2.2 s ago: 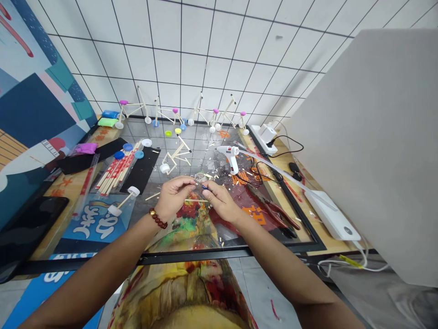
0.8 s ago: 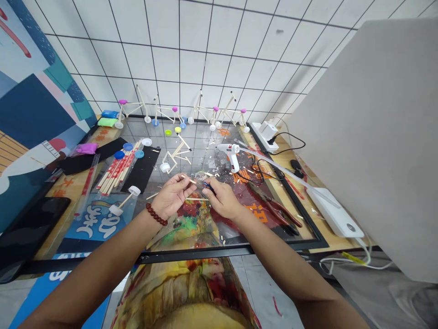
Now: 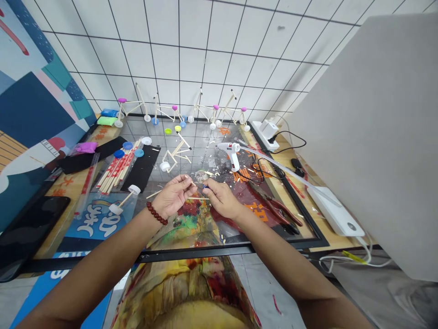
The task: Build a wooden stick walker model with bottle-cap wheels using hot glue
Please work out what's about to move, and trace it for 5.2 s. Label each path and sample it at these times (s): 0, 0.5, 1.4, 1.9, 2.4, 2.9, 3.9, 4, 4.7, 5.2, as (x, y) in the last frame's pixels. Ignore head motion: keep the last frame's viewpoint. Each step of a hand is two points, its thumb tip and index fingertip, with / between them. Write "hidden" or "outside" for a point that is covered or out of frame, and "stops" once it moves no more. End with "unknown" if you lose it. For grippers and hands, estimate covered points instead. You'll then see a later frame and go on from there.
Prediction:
short wooden stick piece: (190, 185) (199, 183) (203, 179) (197, 176) (206, 157) (191, 149) stops
left hand: (194, 180)/(188, 180) (196, 182)/(189, 181) (199, 181)/(199, 185) (197, 179)/(194, 178) (188, 171)/(185, 170) (180, 172)/(166, 146) (177, 167)/(169, 150) stops
right hand: (203, 189)/(202, 193) (205, 186)/(203, 183) (204, 187)/(205, 181) (204, 188)/(204, 181) (205, 155)/(205, 160) (193, 150)/(193, 152) (194, 151)/(194, 154) stops

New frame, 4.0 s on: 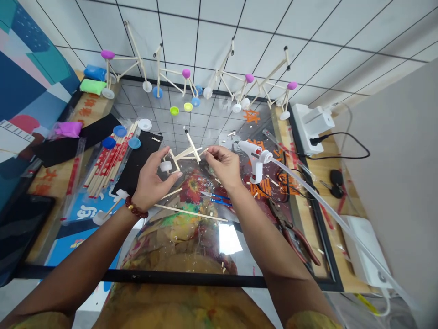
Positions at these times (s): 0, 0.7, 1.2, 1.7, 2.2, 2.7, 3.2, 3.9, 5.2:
right hand: (205, 153)/(203, 154) (203, 153)/(202, 155) (203, 153)/(203, 158) (204, 153)/(203, 156) (203, 155)/(204, 145) (207, 151)/(203, 150) (205, 150)/(202, 152) (204, 150)/(201, 153) (203, 153)/(203, 144)

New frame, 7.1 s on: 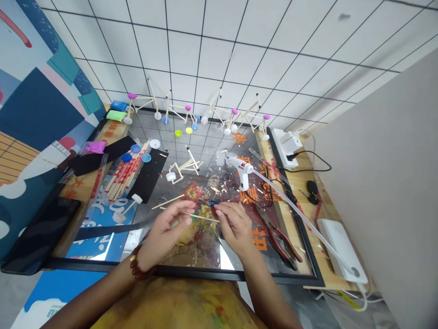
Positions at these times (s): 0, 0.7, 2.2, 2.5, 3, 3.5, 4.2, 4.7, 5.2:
left hand: (192, 218)/(194, 205) (165, 210)/(170, 203) (125, 200)/(125, 189) (140, 217)/(148, 208) (179, 238)/(194, 241) (178, 219)/(190, 221) (189, 250)/(194, 246) (172, 210)/(178, 206) (164, 199)/(167, 203)
right hand: (220, 212)/(214, 209) (222, 214)/(217, 210) (238, 200)/(235, 196) (241, 200)/(238, 197) (235, 203)/(232, 200) (235, 205)/(232, 203) (210, 223)/(211, 219) (209, 221)/(208, 220) (211, 220)/(211, 221)

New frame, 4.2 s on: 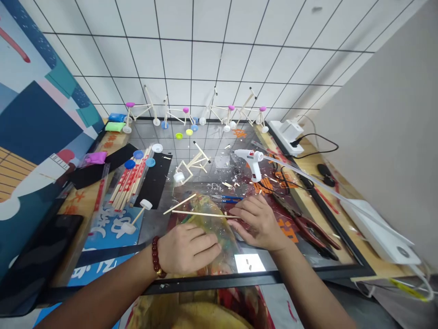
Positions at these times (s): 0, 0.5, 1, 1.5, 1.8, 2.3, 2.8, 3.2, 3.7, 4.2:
medium wooden stick: (180, 203) (180, 203) (180, 203) (183, 205) (186, 210) (148, 254) (201, 237) (203, 230) (181, 235) (193, 221)
stick axle with two white bottle caps: (138, 216) (138, 216) (138, 216) (138, 216) (138, 216) (138, 216) (136, 217) (151, 221) stops
left hand: (214, 252)/(219, 248) (187, 210)/(192, 204) (175, 202)/(178, 206) (168, 206)/(168, 204) (168, 214)/(170, 216) (159, 259)/(156, 244) (134, 233)/(135, 222) (177, 249)/(178, 230) (182, 217)/(187, 216) (194, 205)/(196, 200)
right hand: (230, 220)/(230, 215) (228, 219)/(226, 218) (230, 217)/(230, 219) (234, 217)/(231, 219) (232, 218)/(231, 219) (172, 243)/(174, 235) (198, 235)/(200, 229) (208, 241)/(203, 243) (221, 213)/(220, 214) (214, 223)/(212, 225)

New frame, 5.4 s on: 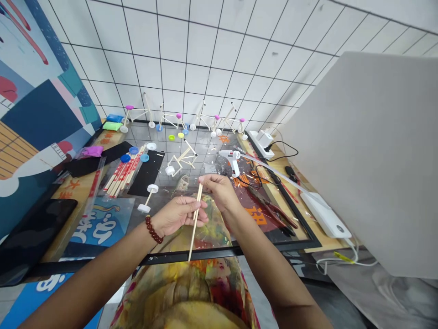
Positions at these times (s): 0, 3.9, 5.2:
medium wooden stick: (198, 202) (223, 257) (217, 191)
long wooden stick: (195, 222) (219, 256) (219, 181)
left hand: (203, 203)/(206, 207) (190, 289)/(190, 291) (223, 195)/(223, 206)
right hand: (197, 179)/(199, 183) (233, 270)/(215, 229) (210, 232)/(226, 232)

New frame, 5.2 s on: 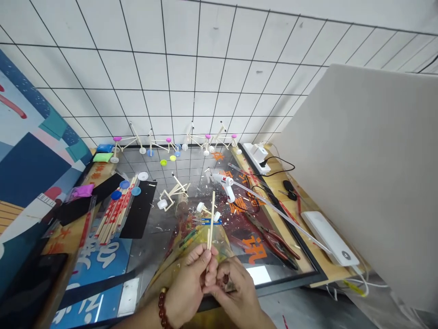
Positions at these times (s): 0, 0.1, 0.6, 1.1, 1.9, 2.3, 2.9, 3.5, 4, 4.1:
medium wooden stick: (209, 239) (210, 244) (234, 256) (245, 256) (223, 251) (215, 246) (208, 244) (214, 246) (210, 224) (212, 224)
long wooden stick: (211, 222) (216, 226) (239, 252) (250, 253) (221, 227) (216, 225) (210, 223) (210, 225) (213, 215) (216, 215)
red-handled pliers: (275, 242) (275, 242) (275, 242) (275, 242) (275, 242) (265, 236) (264, 260) (231, 256) (237, 249) (236, 250)
left hand: (213, 250)/(216, 255) (215, 252)/(217, 260) (225, 267)/(225, 286) (231, 259)/(222, 278) (228, 231)/(226, 236) (222, 228)/(221, 231) (215, 225)/(216, 229) (217, 227)/(216, 230) (215, 229)/(217, 234) (215, 231)/(218, 236)
right hand: (204, 291)/(221, 286) (210, 287)/(220, 273) (224, 250)/(227, 261) (227, 261)/(227, 267) (220, 281)/(233, 236) (268, 243)/(271, 241) (272, 276)/(272, 287) (217, 267)/(234, 274) (236, 267)/(232, 263) (235, 268)/(230, 261)

